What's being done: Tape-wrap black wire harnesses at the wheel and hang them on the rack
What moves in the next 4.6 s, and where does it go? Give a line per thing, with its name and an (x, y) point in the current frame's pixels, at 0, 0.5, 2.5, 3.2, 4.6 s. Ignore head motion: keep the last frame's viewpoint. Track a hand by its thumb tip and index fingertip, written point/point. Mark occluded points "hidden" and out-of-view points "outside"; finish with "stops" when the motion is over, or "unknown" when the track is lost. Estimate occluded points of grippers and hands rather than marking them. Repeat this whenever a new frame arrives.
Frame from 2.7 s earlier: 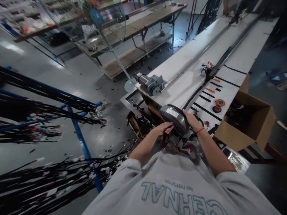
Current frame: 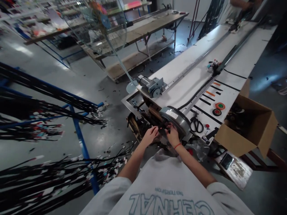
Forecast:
left hand: (159, 127)/(160, 130) (161, 132)/(163, 133) (160, 137)/(161, 144) (163, 150)/(160, 153) (161, 146)/(160, 146)
right hand: (166, 130)/(166, 129) (167, 130)/(166, 128) (210, 123)/(216, 130) (211, 124)/(217, 130) unknown

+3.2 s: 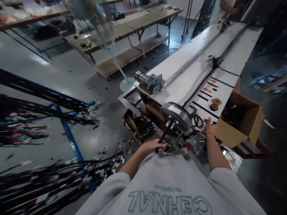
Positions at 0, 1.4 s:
left hand: (166, 146)/(162, 149) (163, 142)/(162, 143)

